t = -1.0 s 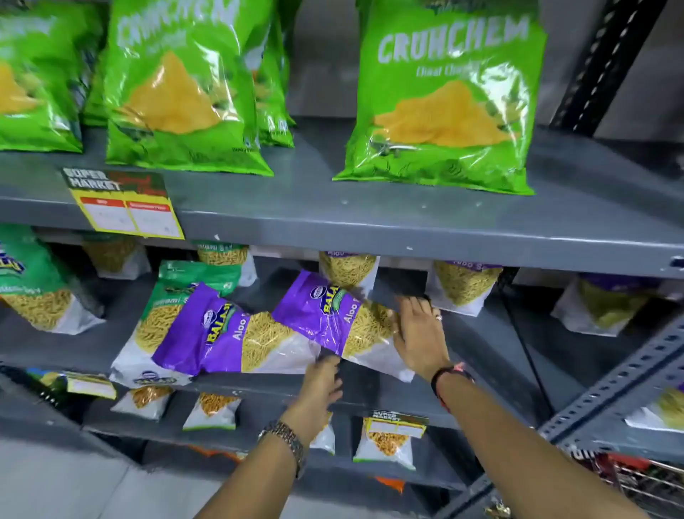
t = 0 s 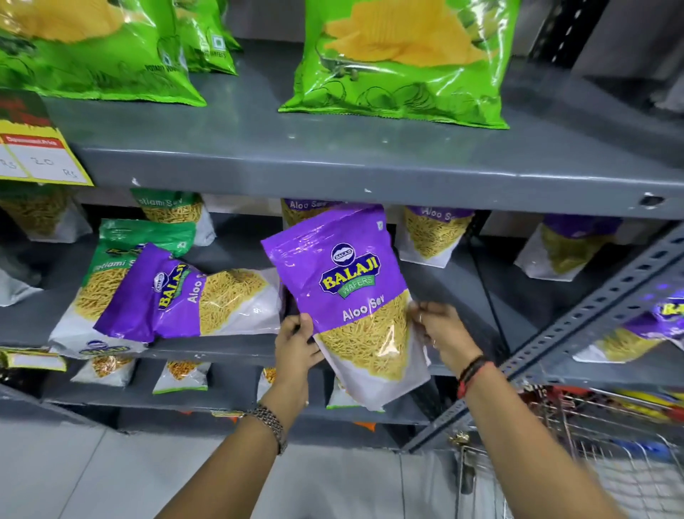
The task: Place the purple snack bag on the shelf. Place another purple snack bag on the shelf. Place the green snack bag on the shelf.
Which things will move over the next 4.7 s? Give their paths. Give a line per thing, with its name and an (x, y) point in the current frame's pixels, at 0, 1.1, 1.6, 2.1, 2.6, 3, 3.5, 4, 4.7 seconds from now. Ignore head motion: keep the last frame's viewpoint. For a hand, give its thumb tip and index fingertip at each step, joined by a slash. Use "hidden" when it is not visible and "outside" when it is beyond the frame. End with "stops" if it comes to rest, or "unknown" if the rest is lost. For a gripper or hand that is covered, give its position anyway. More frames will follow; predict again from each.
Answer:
purple Balaji Aloo Sev bag: (351, 303) (438, 273) stops
purple Balaji Aloo Sev bag: (192, 300) (192, 300) (192, 299) (196, 301) (253, 303) (307, 284) (314, 263) stops
green Balaji Ratlami Sev bag: (107, 285) (107, 285) (107, 285) (107, 285) (107, 285) (107, 285) (107, 285) (122, 286) (141, 308)
left hand: (310, 311)/(314, 324) (353, 275)/(356, 274) (199, 324)/(220, 337) (189, 329)/(193, 339) (204, 309)/(214, 311) (253, 263)/(262, 270) (251, 258)/(256, 256) (61, 289)/(66, 295) (77, 334)/(77, 336)
right hand: (409, 309)/(407, 313) (459, 329)/(455, 328) (260, 264)/(255, 267) (235, 273)/(237, 276) (321, 322)/(314, 318) (371, 318)/(362, 304) (358, 318)/(353, 317) (166, 289)/(159, 293) (192, 330)/(181, 326)

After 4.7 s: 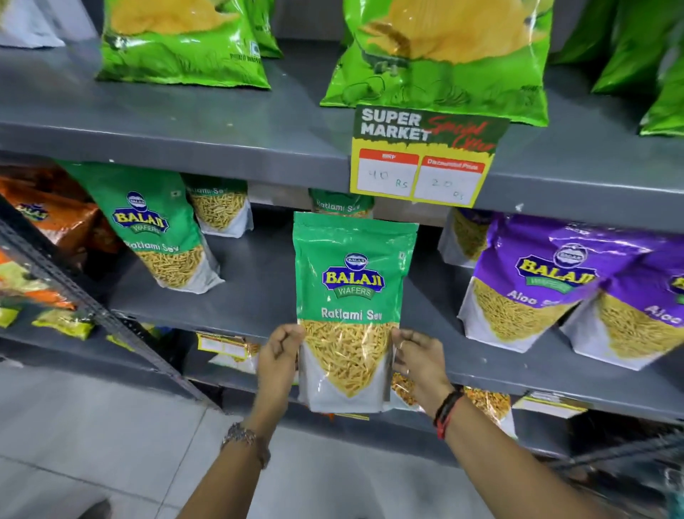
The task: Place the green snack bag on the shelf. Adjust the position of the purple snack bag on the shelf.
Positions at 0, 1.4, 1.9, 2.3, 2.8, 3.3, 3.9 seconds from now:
purple Balaji Aloo Sev bag: (639, 312) (639, 312) (639, 312) (639, 312) (639, 312) (639, 312) (653, 302)
purple Balaji Aloo Sev bag: (537, 285) (537, 285) (537, 285) (537, 285) (526, 285) (508, 278) (508, 278)
green Balaji Ratlami Sev bag: (349, 312) (361, 258) (327, 249) stops
left hand: (299, 333)/(305, 335) (347, 300)/(332, 276) (319, 295)/(304, 273) (403, 321)/(397, 309) (485, 325)/(470, 309) (469, 321)/(459, 312) (642, 351)/(603, 328)
right hand: (392, 339)/(386, 334) (383, 291)/(384, 283) (374, 295)/(388, 281) (534, 363)/(547, 355) (530, 345)/(536, 319) (562, 353)/(560, 331) (668, 355)/(668, 333)

